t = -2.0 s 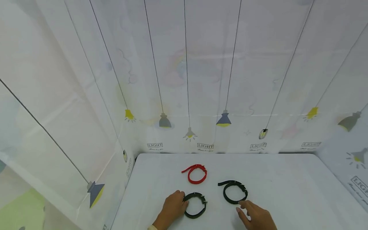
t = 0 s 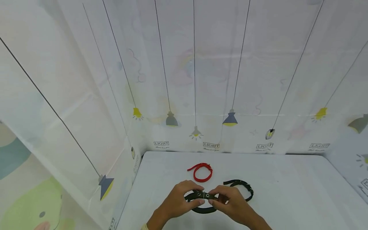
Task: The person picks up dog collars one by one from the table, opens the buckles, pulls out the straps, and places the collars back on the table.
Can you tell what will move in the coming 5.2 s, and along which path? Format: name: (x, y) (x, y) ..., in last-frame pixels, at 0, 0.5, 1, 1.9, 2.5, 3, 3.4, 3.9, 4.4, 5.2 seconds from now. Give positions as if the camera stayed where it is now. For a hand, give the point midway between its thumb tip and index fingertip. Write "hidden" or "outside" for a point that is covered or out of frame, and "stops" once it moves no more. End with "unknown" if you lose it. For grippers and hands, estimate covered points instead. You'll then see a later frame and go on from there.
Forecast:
right hand: (212, 196) (214, 197) (216, 197) (219, 193) (219, 192) (219, 188) (220, 186) (220, 187) (221, 186) (223, 185)

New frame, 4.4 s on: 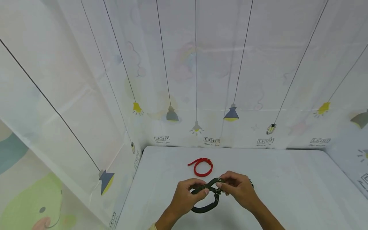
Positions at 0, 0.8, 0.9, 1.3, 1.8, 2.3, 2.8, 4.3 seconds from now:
right hand: (222, 181) (224, 181) (226, 180) (224, 180) (222, 184) (220, 184) (219, 185) (214, 188)

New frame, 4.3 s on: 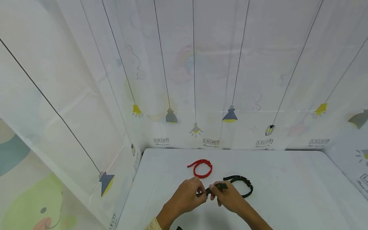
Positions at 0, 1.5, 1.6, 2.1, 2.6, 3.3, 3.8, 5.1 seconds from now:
dark green dog collar: (208, 191) (205, 191) (205, 192) (203, 191) (200, 191) (198, 188) (195, 187) (194, 190)
left hand: (209, 193) (207, 190) (207, 189) (207, 185) (206, 184) (204, 180) (200, 176) (197, 176)
right hand: (213, 189) (216, 183) (215, 181) (214, 180) (211, 187) stops

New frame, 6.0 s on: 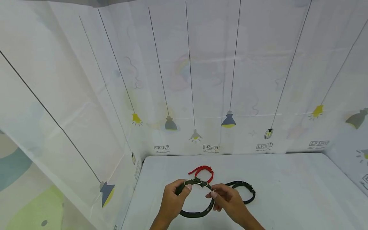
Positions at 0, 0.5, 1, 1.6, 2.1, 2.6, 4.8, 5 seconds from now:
dark green dog collar: (195, 198) (197, 198) (198, 197) (202, 198) (206, 204) (214, 213) outside outside
left hand: (196, 183) (196, 184) (197, 186) (196, 185) (192, 189) (187, 202) outside (185, 228)
right hand: (214, 189) (216, 189) (217, 191) (223, 196) (234, 195) (251, 198) unknown

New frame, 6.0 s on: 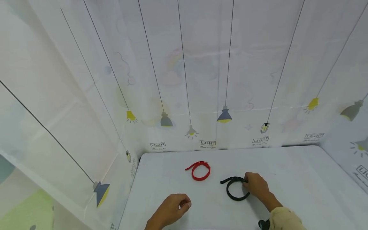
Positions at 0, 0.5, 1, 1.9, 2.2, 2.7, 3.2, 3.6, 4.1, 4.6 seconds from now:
black dog collar: (237, 188) (230, 188) (216, 189) (205, 199) (205, 199) (204, 203) stops
left hand: (195, 203) (195, 191) (201, 179) (211, 188) (211, 189) (211, 194) stops
right hand: (248, 182) (239, 179) (228, 180) (217, 192) (216, 190) (215, 194) stops

